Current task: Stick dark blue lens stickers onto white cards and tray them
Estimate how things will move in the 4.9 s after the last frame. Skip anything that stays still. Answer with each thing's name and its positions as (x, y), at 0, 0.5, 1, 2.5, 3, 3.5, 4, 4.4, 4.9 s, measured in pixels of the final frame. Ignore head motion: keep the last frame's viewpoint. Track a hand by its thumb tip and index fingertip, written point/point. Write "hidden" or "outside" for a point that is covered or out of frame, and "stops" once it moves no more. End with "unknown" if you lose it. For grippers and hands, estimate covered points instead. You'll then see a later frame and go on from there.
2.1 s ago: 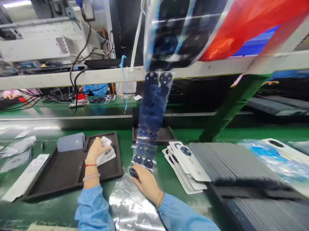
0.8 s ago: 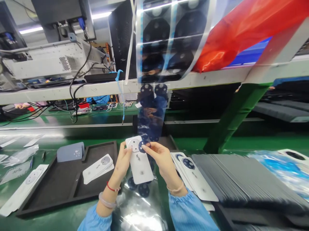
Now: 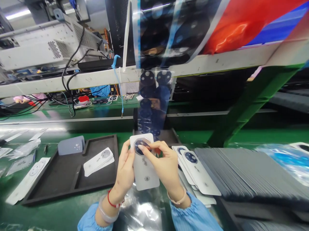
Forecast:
white phone-back card: (145, 163) (144, 165) (142, 163) (132, 162) (194, 166) (197, 170) stops
white phone-back card: (98, 160) (98, 160) (98, 160) (98, 160) (98, 160) (99, 158) (100, 154) (106, 159) (116, 167)
dark blue round lens sticker: (142, 146) (141, 148) (141, 146) (134, 154) (186, 152) stops
dark blue round lens sticker: hidden hidden hidden hidden hidden (132, 177) (132, 175) (132, 173) (135, 168)
left hand: (135, 146)/(136, 140) (134, 147)/(135, 141) (139, 149)/(137, 140) (133, 145)/(129, 152) (109, 153)/(107, 145) (105, 155)/(103, 151) (108, 156)/(103, 148) (117, 160)/(112, 149) (127, 170)/(122, 157)
right hand: (141, 145)/(144, 150) (141, 146)/(145, 153) (142, 147)/(144, 153) (129, 162)/(145, 137) (181, 157)/(184, 144) (136, 184)/(134, 167) (134, 178)/(131, 167) (134, 176)/(131, 169) (135, 173)/(132, 169)

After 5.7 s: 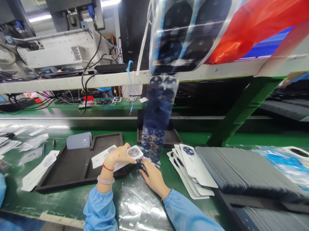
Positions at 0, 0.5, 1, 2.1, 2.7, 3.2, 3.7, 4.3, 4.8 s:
white phone-back card: (125, 158) (127, 145) (148, 145) (163, 151) (161, 152) (161, 153) (162, 152) (164, 156) (163, 158)
dark blue round lens sticker: (141, 166) (142, 174) (153, 137) (157, 140) (157, 140) (157, 140) (156, 141) (159, 143) (160, 145)
left hand: (135, 162)/(130, 152) (135, 146)/(128, 137) (148, 139)/(138, 136) (154, 148)/(149, 138) (154, 149)/(149, 139) (155, 151)/(149, 137) (151, 146)/(148, 139) (154, 145)/(149, 142) (156, 151)/(152, 142)
right hand: (142, 169)/(139, 163) (139, 178)/(143, 176) (154, 136)/(154, 137) (156, 139)/(159, 143) (156, 139)/(159, 144) (155, 139)/(158, 144) (154, 141)/(160, 141) (163, 135)/(158, 139) (160, 137)/(157, 141)

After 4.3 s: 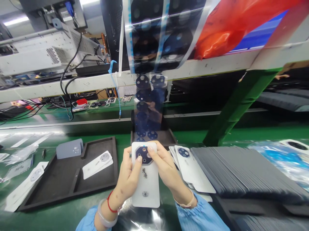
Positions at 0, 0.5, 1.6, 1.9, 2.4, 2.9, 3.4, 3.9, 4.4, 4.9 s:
white phone-back card: (146, 175) (145, 177) (186, 166) (193, 170) stops
white phone-back card: (97, 164) (97, 164) (97, 164) (100, 161) (99, 159) (102, 153) (137, 160) stops
dark blue round lens sticker: (144, 155) (144, 157) (181, 154) (184, 155) stops
dark blue round lens sticker: hidden hidden (143, 189) (143, 189) (147, 181) (137, 190) (138, 144) (139, 145) stops
left hand: (140, 155)/(137, 150) (143, 162)/(139, 151) (109, 157)/(104, 147) (103, 165)/(98, 154) (103, 157)/(100, 154) (108, 145)/(104, 146) (132, 148)/(132, 142) (133, 149)/(132, 144) (133, 150)/(132, 144) (134, 151)/(132, 144)
right hand: (148, 145)/(146, 149) (145, 147)/(144, 151) (179, 160)/(177, 149) (143, 187)/(139, 168) (147, 185)/(141, 182) (137, 187)/(144, 187) (138, 143)/(144, 147) (140, 144)/(145, 148) stops

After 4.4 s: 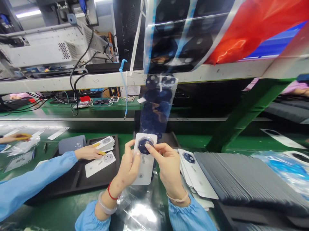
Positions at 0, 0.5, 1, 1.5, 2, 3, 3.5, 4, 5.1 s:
white phone-back card: (144, 160) (144, 160) (145, 162) (144, 162) (143, 165) (149, 175) (166, 174) (200, 176) (200, 176)
dark blue round lens sticker: (146, 146) (146, 146) (147, 147) (146, 147) (143, 149) (148, 156) (161, 160) (190, 159) (190, 159)
left hand: (139, 150)/(137, 143) (140, 151)/(138, 144) (141, 150)/(139, 144) (140, 150)/(138, 144) (139, 150)/(137, 145) (151, 157)/(143, 158) (144, 149)/(142, 155) (108, 158)/(106, 154) (110, 157)/(108, 156)
right hand: (146, 145)/(150, 149) (147, 145)/(151, 149) (147, 145)/(152, 150) (147, 145)/(151, 150) (144, 147)/(148, 151) (140, 175)/(153, 148) (163, 172)/(166, 155) (150, 175)/(151, 165) (148, 176)/(147, 171)

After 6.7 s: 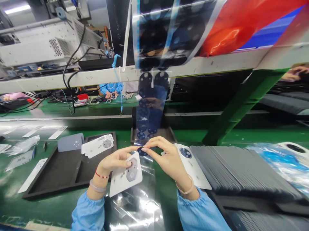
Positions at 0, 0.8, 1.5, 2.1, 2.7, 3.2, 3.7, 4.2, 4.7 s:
white phone-back card: (126, 175) (146, 161) (144, 164) (143, 164) (143, 164) (144, 162) (141, 161) (169, 172) (191, 169)
dark blue round lens sticker: (142, 151) (144, 148) (147, 152) (147, 152) (146, 152) (143, 148) (138, 147) (166, 159) (183, 154)
long clear sticker backing strip: (147, 133) (147, 133) (147, 133) (147, 133) (147, 133) (147, 133) (147, 133) (147, 133) (138, 175)
left hand: (131, 164)/(142, 149) (138, 146)/(139, 141) (139, 148)/(144, 140) (138, 148)/(143, 141) (139, 148)/(144, 141) (144, 150)/(138, 142) (135, 144)/(131, 143) (157, 168)/(156, 161) outside
right hand: (143, 146)/(145, 150) (146, 146)/(148, 147) (148, 149)/(150, 149) (147, 149)/(149, 149) (148, 148)/(149, 149) (146, 145)/(162, 126) (142, 148)/(143, 130) (161, 170)/(178, 152) (178, 167)/(183, 161)

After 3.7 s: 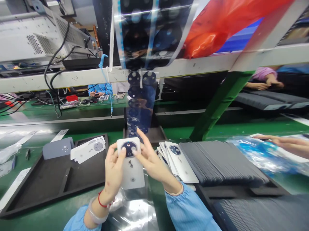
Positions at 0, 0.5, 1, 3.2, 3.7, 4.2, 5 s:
white phone-back card: (131, 164) (160, 171) (181, 166) (180, 169) stops
dark blue round lens sticker: (129, 149) (158, 158) (173, 152) (175, 156) stops
long clear sticker backing strip: (138, 125) (138, 125) (130, 179) (130, 181) (126, 188) (130, 187) (123, 188)
left hand: (125, 147)/(122, 145) (148, 169)/(147, 161) outside outside outside outside outside
right hand: (133, 151)/(133, 132) (153, 170)/(168, 151) (169, 165)/(173, 159) (165, 176)/(168, 163) (166, 176)/(168, 163) (165, 176)/(167, 167) (163, 177)/(165, 169)

